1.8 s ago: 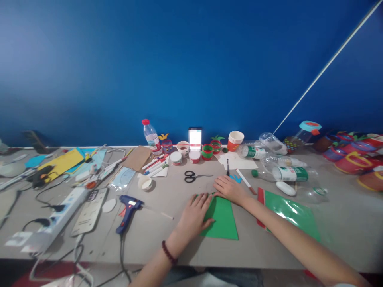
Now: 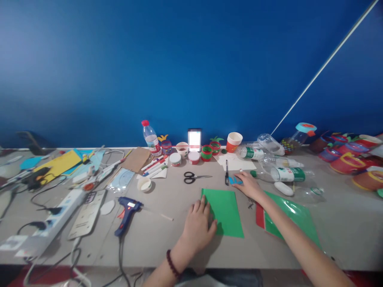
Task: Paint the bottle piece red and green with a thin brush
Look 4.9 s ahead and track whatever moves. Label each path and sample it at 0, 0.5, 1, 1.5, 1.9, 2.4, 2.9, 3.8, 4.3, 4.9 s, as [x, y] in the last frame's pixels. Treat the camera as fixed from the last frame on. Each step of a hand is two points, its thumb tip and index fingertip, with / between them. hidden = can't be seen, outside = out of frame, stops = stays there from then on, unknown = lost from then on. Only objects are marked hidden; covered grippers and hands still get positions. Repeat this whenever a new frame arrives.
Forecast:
green craft sheet: [221, 212] [221, 212] [221, 212] [210, 207] [220, 211] [222, 212] stops
small blue leaf-shaped cutout: [235, 181] [235, 181] [235, 181] [241, 173] [228, 192] [214, 197] stops
white marker: hidden hidden hidden [242, 182] [225, 179] stops
left hand: [214, 220]/[211, 205] [210, 219]/[210, 205] [209, 218]/[210, 205] [209, 223]/[212, 214] [228, 224]/[213, 207] [223, 224]/[212, 203] [209, 222]/[210, 207] [211, 220]/[211, 206] [218, 223]/[218, 204] [220, 215]/[218, 202]
right hand: [234, 184]/[233, 177] [235, 183]/[234, 177] [235, 183]/[234, 178] [244, 175]/[240, 170] [230, 192]/[228, 186] [216, 196]/[217, 190] [213, 197]/[211, 192] [214, 197]/[209, 194] [219, 199]/[210, 196] [223, 206]/[213, 197]

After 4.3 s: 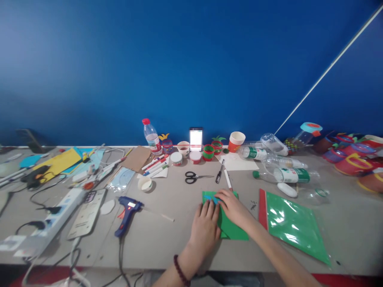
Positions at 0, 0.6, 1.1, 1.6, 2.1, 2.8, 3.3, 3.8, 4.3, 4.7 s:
black pen cap: [218, 179] [218, 179] [218, 179] [218, 179] [218, 179] [223, 181] [227, 183] [222, 183] [220, 176] [219, 176]
left hand: [219, 224]/[219, 205] [221, 216]/[219, 203] [225, 222]/[221, 204] [215, 219]/[219, 205] [225, 224]/[221, 205] [229, 226]/[221, 206] [230, 227]/[221, 206] stops
right hand: [221, 200]/[212, 197] [225, 207]/[214, 197] [227, 207]/[214, 198] [227, 207]/[215, 197] [226, 206]/[215, 198] [216, 173]/[218, 176] [220, 171]/[221, 176] [217, 171]/[216, 172] [217, 164]/[216, 165] [215, 164]/[216, 165]

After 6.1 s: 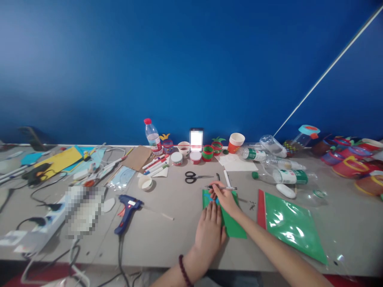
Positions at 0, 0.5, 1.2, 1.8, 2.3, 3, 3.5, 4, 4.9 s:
green craft sheet: [223, 213] [218, 205] stops
small blue leaf-shaped cutout: [212, 199] [208, 191] stops
clear pen with black grip: [222, 187] [220, 180] [228, 181] [218, 179] [213, 177] [211, 178] [210, 177] [211, 177] [214, 176]
left hand: [225, 224]/[220, 205] [216, 210]/[215, 196] stops
right hand: [212, 184]/[210, 186] [210, 176]/[207, 179] [220, 173]/[216, 176] [205, 174]/[206, 181] [200, 175]/[207, 184] [199, 176]/[206, 184] [200, 177]/[205, 183] [202, 177]/[206, 183] [204, 177]/[207, 183]

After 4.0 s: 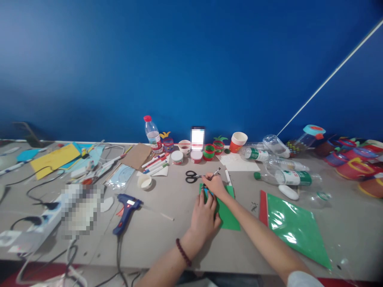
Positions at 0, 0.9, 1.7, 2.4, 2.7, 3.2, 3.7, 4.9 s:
clear pen with black grip: [212, 177] [216, 176] [218, 177] [219, 178] [220, 180] stops
right hand: [203, 176]/[207, 183] [205, 176]/[209, 183] [208, 177]/[211, 184] [209, 177]/[212, 183] [210, 178]/[213, 185] [212, 178]/[214, 186] [213, 179]/[215, 186] [214, 181]/[216, 187]

